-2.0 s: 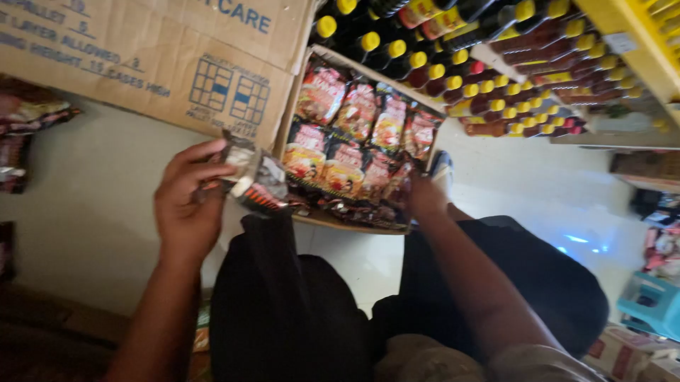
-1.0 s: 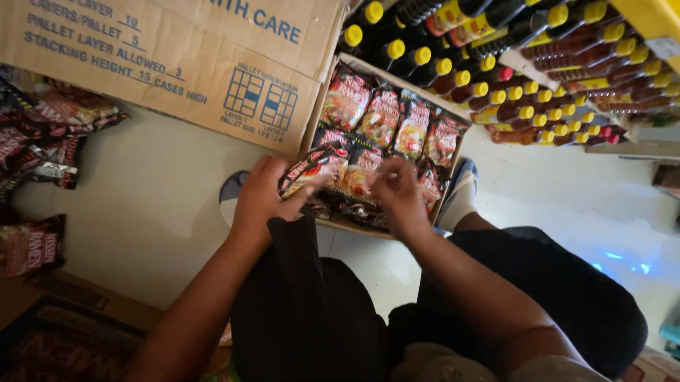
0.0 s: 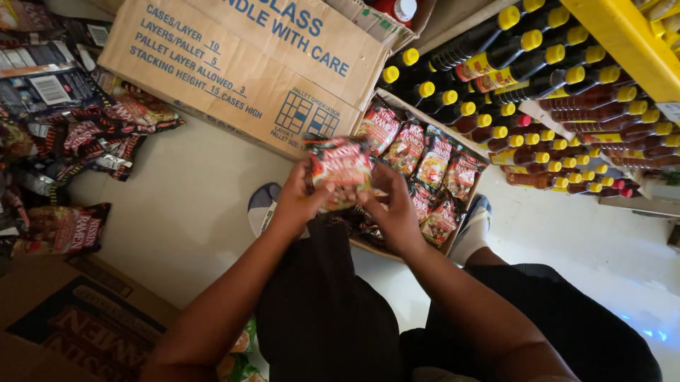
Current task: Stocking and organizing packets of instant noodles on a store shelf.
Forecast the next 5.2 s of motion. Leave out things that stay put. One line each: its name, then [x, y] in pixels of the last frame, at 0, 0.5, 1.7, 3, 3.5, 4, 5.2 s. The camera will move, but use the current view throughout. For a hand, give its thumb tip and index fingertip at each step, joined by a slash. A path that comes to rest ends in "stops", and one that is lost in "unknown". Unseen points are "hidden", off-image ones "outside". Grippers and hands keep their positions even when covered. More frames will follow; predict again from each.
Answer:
red and black Nissin ramen packet: [340, 173] [398, 132] [369, 116] [389, 127] stops
red and black Nissin ramen packet: hidden [145, 100] [145, 100] [315, 170] [380, 161] [420, 144] [413, 134]
left hand: [330, 182]/[320, 159] [302, 165]/[297, 153] [151, 126]/[141, 120] [305, 201]/[294, 173] [307, 202]/[299, 171] [289, 187]/[288, 172] [67, 190]/[31, 180]
right hand: [366, 194]/[379, 168] [405, 142]/[410, 141] [361, 130]/[375, 101] [330, 188]/[334, 178] [390, 174]/[392, 157] [422, 151]/[430, 153] [403, 143]/[415, 116]

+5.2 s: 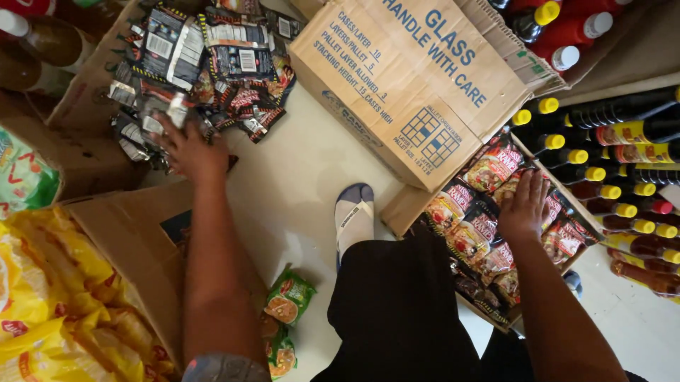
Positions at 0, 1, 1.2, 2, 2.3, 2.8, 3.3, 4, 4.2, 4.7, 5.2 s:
red and black Nissin ramen packet: [521, 187] [543, 200] stops
red and black Nissin ramen packet: [170, 115] [412, 222] [431, 223] [554, 234] [571, 223] [555, 213] [554, 210] [577, 227] stops
black and yellow Nissin ramen packet: [240, 58] [240, 58] [240, 58] [240, 58] [240, 58] [240, 58] [250, 64] [440, 194] [455, 205] [532, 217] [591, 267]
left hand: [216, 134]/[196, 118] [385, 209]/[384, 196] [387, 197]/[392, 197] [335, 178]/[340, 172] [318, 170]/[323, 166] [237, 89]/[231, 85] [237, 68]/[230, 81] [395, 221]/[397, 192] [409, 219]/[405, 183] [395, 221]/[396, 180] [381, 203]/[384, 182]
right hand: [506, 192]/[530, 170] [410, 243]/[419, 213] [432, 246]/[439, 227] [556, 247]/[552, 247] [553, 239]/[575, 220] [544, 223]/[562, 202] [547, 216]/[576, 196] [441, 207]/[427, 186] [431, 224]/[443, 197] [513, 237]/[525, 223] [582, 279]/[588, 278]

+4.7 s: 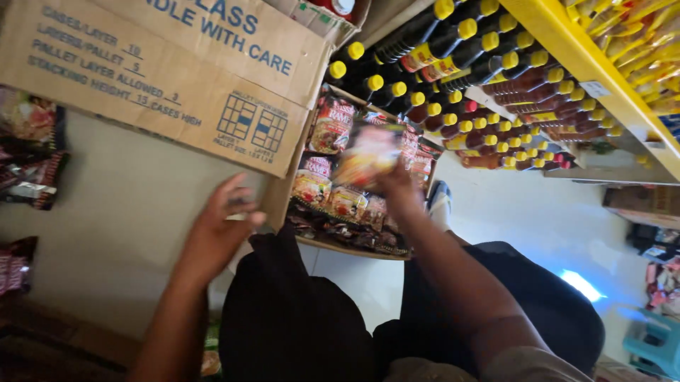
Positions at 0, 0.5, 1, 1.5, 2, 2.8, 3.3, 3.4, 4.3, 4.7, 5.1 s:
black and yellow Nissin ramen packet: [370, 155] [437, 169] [435, 165] [421, 164] stops
black and yellow Nissin ramen packet: outside outside outside outside outside [185, 155] [333, 161] [341, 156] [317, 172] [313, 182] [313, 182]
left hand: [260, 217]/[242, 176] [237, 207]/[231, 184] [208, 205]/[204, 183] [179, 195]/[172, 180] outside [130, 228]/[143, 201] [196, 192]/[205, 171] [186, 191]/[194, 168] [157, 192]/[169, 174] [57, 183]/[61, 172] [24, 123]/[19, 116]
right hand: [377, 173]/[381, 156] [443, 178]/[447, 174] [417, 166]/[428, 139] [383, 152]/[394, 121] [382, 150]/[397, 116] [275, 195]/[265, 158] [357, 144]/[351, 130] [366, 141]/[358, 132] [322, 183]/[323, 147] [308, 185]/[308, 149] [312, 187]/[309, 151]

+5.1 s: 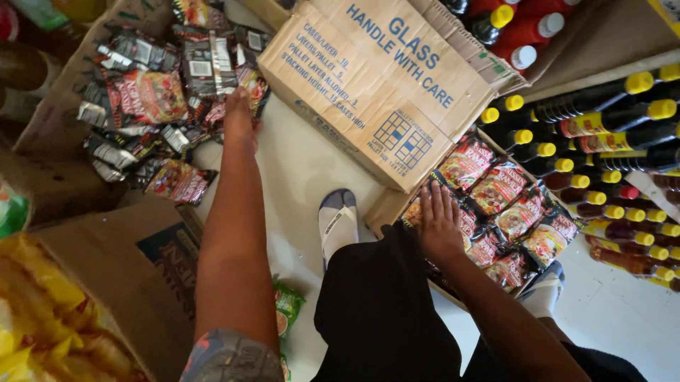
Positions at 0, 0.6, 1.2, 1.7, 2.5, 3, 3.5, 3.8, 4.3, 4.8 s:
red and black Nissin ramen packet: [210, 66] [222, 82] [462, 225] [442, 215] [477, 253] [467, 250] [462, 245] stops
red and black Nissin ramen packet: [234, 117] [234, 117] [234, 117] [234, 117] [234, 117] [234, 117] [234, 117] [234, 117] [238, 115] [350, 219]
left hand: [244, 95]/[242, 90] [247, 112]/[256, 104] [434, 254]/[419, 249] [428, 240]/[430, 218] [401, 212]/[398, 193] [396, 209]/[397, 202] [315, 147]/[319, 141] [222, 124]/[222, 124] [237, 127]/[227, 121] [325, 189]/[324, 188]
right hand: [415, 221]/[426, 189] [412, 220]/[422, 188] [493, 209]/[449, 187] [435, 224]/[437, 211] [483, 258]/[485, 250] [475, 257]/[501, 253] [435, 239]/[457, 212] [438, 241]/[460, 213] [428, 228]/[442, 203] [382, 186]/[367, 149]

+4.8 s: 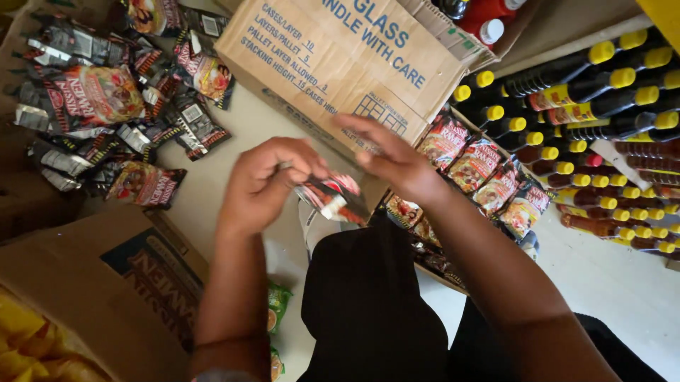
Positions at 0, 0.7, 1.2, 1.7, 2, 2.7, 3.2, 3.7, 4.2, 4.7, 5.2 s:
red and black Nissin ramen packet: [331, 197] [387, 170] [491, 222] [476, 243] [474, 237] [477, 220] [482, 239] stops
red and black Nissin ramen packet: [146, 185] [146, 185] [146, 185] [146, 185] [146, 185] [144, 164] [295, 143] [481, 215] [511, 277] [510, 256] [500, 240]
left hand: [303, 169]/[303, 168] [381, 155]/[373, 142] [329, 131]/[345, 143] [305, 138]/[316, 145] [274, 146]/[283, 149] [140, 151]/[115, 153] [266, 149]/[261, 142] [316, 180]/[312, 177] [288, 163]/[285, 163] [282, 162]/[280, 163] [247, 155]/[245, 156]
right hand: [362, 160]/[344, 124] [390, 190]/[399, 162] [486, 233]/[485, 227] [471, 252]/[476, 249] [478, 246]/[501, 231] [465, 219]/[478, 220] [393, 222]/[390, 203] [482, 221]/[484, 209] [521, 277]/[519, 276] [519, 256]/[553, 248] [483, 225]/[517, 211]

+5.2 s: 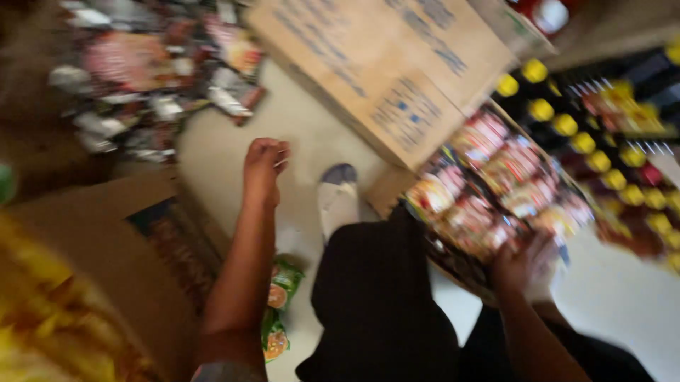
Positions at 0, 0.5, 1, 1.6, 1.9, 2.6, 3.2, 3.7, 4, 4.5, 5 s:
red and black Nissin ramen packet: [526, 260] [538, 280] stops
black and yellow Nissin ramen packet: [170, 106] [170, 106] [211, 126] [438, 207] [457, 250] [424, 244] [422, 239] hidden hidden hidden hidden
red and black Nissin ramen packet: [125, 60] [125, 60] [125, 60] [125, 60] [125, 60] [125, 60] [125, 60] [125, 60] [151, 71] [202, 85] [475, 274]
left hand: [273, 145]/[270, 146] [190, 108]/[186, 105] [199, 138]/[212, 136] [383, 224]/[397, 212] [358, 201]/[367, 183] [352, 192]/[358, 182] [313, 169]/[314, 161] [166, 122]/[172, 125] [172, 87]/[173, 85] [207, 100]/[199, 110] [425, 230]/[442, 225]
right hand: [508, 241]/[547, 229] [513, 244]/[550, 234] [491, 218]/[529, 198] [448, 224]/[448, 194] [447, 267]/[466, 242] [417, 252]/[420, 238] [407, 263]/[420, 233] [423, 261]/[431, 235] [424, 252]/[426, 224] [429, 233]/[439, 205] [469, 266]/[504, 234]

